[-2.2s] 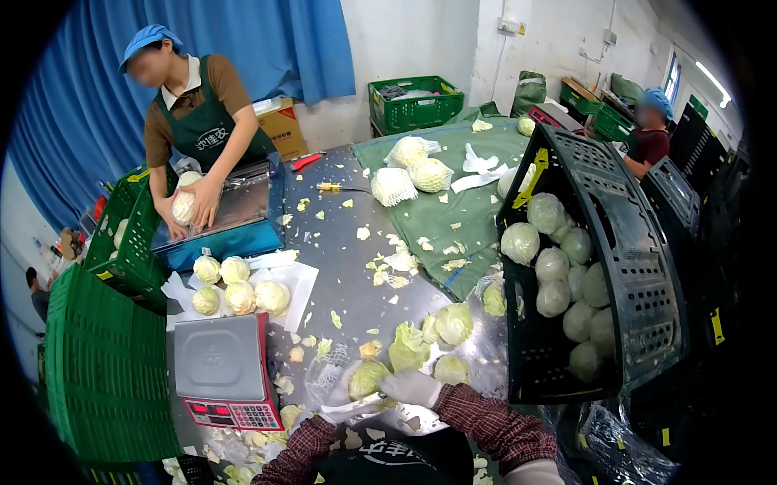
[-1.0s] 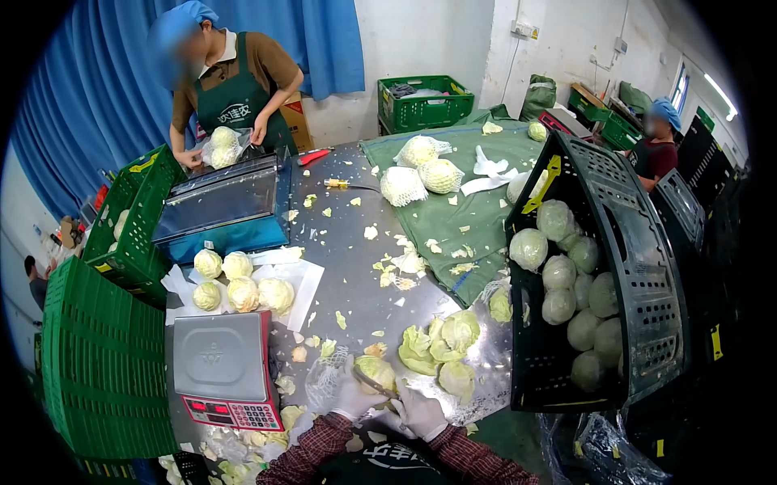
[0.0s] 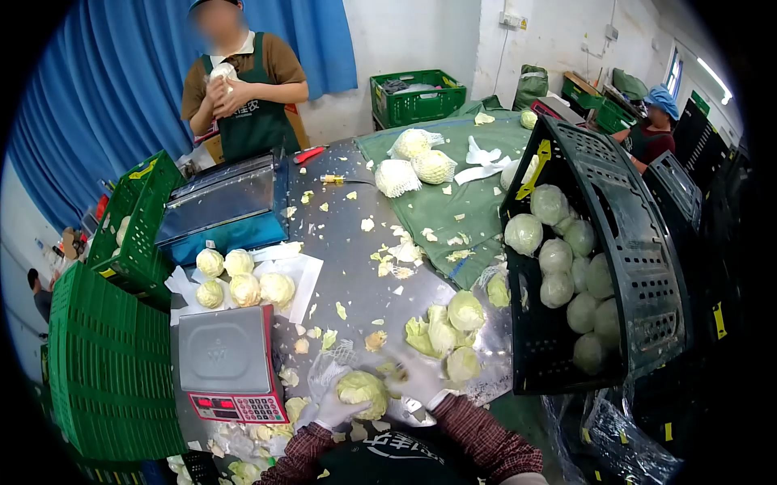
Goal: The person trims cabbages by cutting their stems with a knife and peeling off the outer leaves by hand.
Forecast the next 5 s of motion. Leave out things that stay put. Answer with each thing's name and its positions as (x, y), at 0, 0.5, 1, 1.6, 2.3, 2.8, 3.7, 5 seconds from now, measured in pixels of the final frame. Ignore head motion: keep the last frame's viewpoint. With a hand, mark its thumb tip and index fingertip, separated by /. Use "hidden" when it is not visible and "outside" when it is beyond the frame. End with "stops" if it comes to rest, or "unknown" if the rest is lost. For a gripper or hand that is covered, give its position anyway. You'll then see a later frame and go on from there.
pale green cabbage: (362, 394) (359, 381) (368, 367) (370, 361) (369, 363) (338, 357) (330, 392) (217, 344)
yellow-handled curved knife: (408, 351) (407, 342) (380, 347) (432, 330) (446, 321) (439, 310) (374, 371) (403, 359)
outer cabbage leaves: hidden (397, 379) (391, 386) (408, 365) stops
left hand: (370, 404)/(348, 374) (331, 377)/(362, 369) (364, 391)/(330, 351) (382, 384)/(343, 345) (384, 387)/(343, 350) (329, 373)/(330, 342) (298, 367)/(345, 361) (225, 348)/(197, 338)
right hand: (397, 374)/(398, 347) (410, 365)/(417, 348) (375, 374)/(388, 346) (409, 363)/(419, 341) (421, 348)/(432, 327) (428, 343)/(436, 319) (356, 385)/(359, 365) (406, 380)/(407, 367)

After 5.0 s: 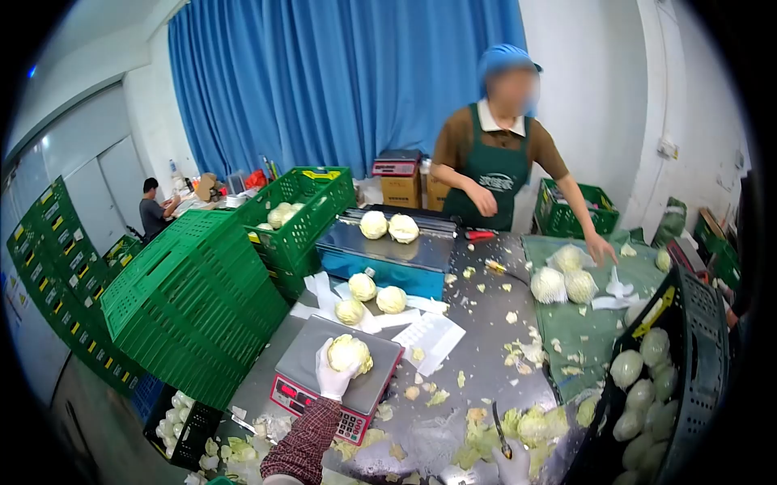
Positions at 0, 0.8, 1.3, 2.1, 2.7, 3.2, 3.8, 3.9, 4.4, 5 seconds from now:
pale green cabbage: (348, 355) (344, 357) (380, 374) (418, 313) (396, 326) stops
yellow-handled curved knife: (500, 434) (493, 429) (425, 386) (543, 443) (564, 442) (529, 445) (483, 445) (487, 442) (480, 453) (497, 435)
pale green cabbage: (656, 347) (656, 347) (656, 347) (656, 347) (656, 347) (604, 386) (487, 437) (495, 437) (496, 431) (471, 435)
left hand: (356, 362)/(332, 341) (370, 379)/(326, 346) (385, 389)/(366, 354) (423, 326)/(419, 300) (575, 390)/(591, 355) unknown
right hand: (493, 451)/(499, 442) (492, 448)/(496, 437) (415, 410)/(431, 382) (527, 454)/(532, 451) (550, 456)/(561, 447) unknown

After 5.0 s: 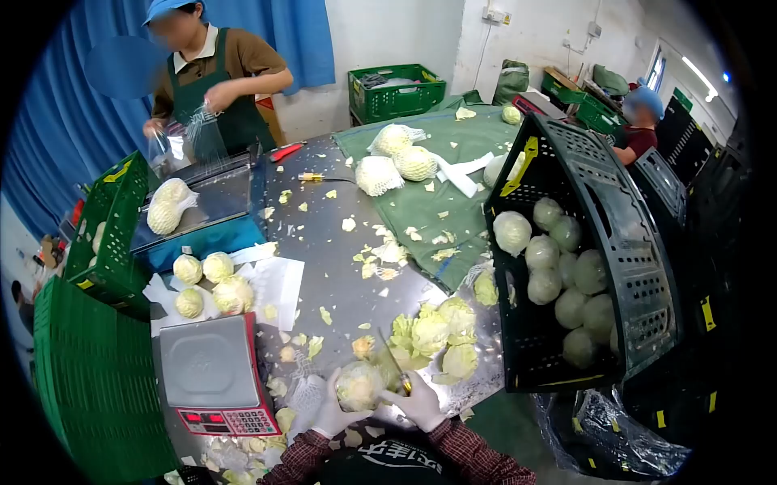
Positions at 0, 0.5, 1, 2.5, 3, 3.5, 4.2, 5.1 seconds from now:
yellow-handled curved knife: (396, 364) (384, 354) (515, 308) (427, 346) (390, 361) (376, 344) (386, 378) (444, 328)
pale green cabbage: (361, 387) (355, 390) (361, 410) (386, 399) (365, 390) (370, 368) (385, 368) (389, 379)
clear plastic wrap: (361, 387) (375, 393) (477, 369) hidden hidden hidden hidden hidden
left hand: (374, 414)/(340, 371) (360, 398)/(344, 382) (330, 401)/(356, 374) (342, 388)/(365, 369) (343, 387)/(364, 377) (352, 371)/(333, 343) (393, 392)/(362, 350) (395, 399)/(362, 359)
right hand: (389, 386)/(399, 373) (378, 385)/(378, 386) (479, 341)/(486, 351) (413, 404)/(406, 386) (376, 389)/(393, 352) (383, 374)/(384, 345) (397, 400)/(405, 375) (429, 355)/(440, 336)

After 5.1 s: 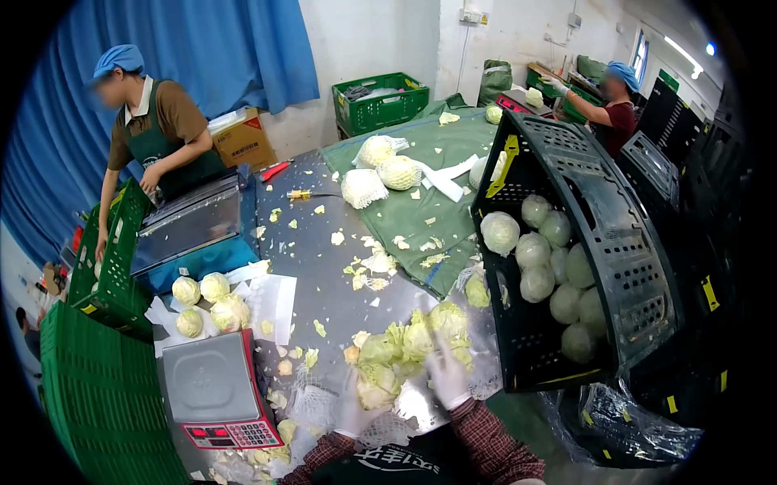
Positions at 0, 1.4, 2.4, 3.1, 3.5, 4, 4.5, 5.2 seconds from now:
yellow-handled curved knife: (432, 333) (381, 390) (422, 317) (370, 370) (382, 365) (377, 383) (373, 400) (386, 355)
pale green cabbage: (378, 386) (378, 378) (374, 401) (359, 389) (369, 386) (372, 386) (370, 390) (369, 395)
left hand: (390, 406)/(355, 368) (389, 400)/(354, 362) (383, 421)/(360, 381) (363, 414)/(344, 396) (376, 407)/(350, 369) (383, 406)/(350, 372) (381, 412)/(348, 376) (376, 415)/(344, 378)
right hand: (418, 361)/(429, 341) (395, 413)/(400, 388) (416, 348)/(426, 337) (367, 396)/(378, 372) (389, 393)/(392, 373) (400, 396)/(404, 374) (387, 418)/(390, 392) (384, 382)/(402, 352)

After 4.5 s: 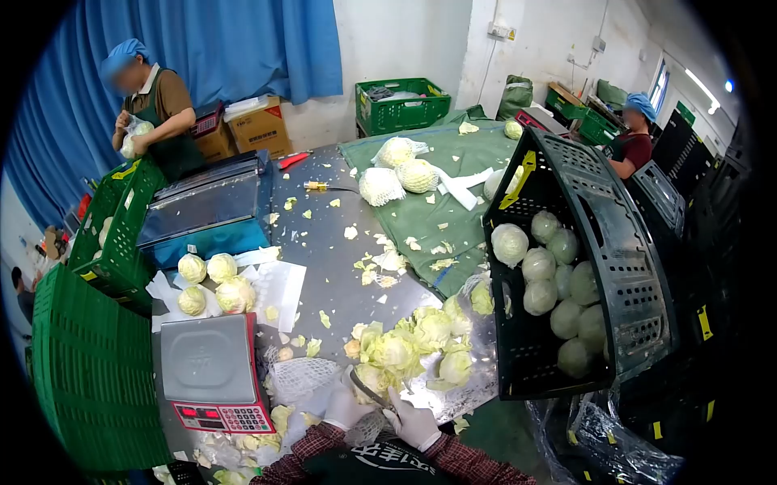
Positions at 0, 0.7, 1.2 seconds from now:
yellow-handled curved knife: (373, 394) (390, 351) (386, 363)
pale green cabbage: (370, 384) (369, 390) (321, 386)
left hand: (378, 407)/(349, 369) (374, 410)/(346, 370) (286, 379)/(337, 359)
right hand: (385, 414)/(391, 388) (386, 378)/(406, 349) (368, 377)/(372, 344)

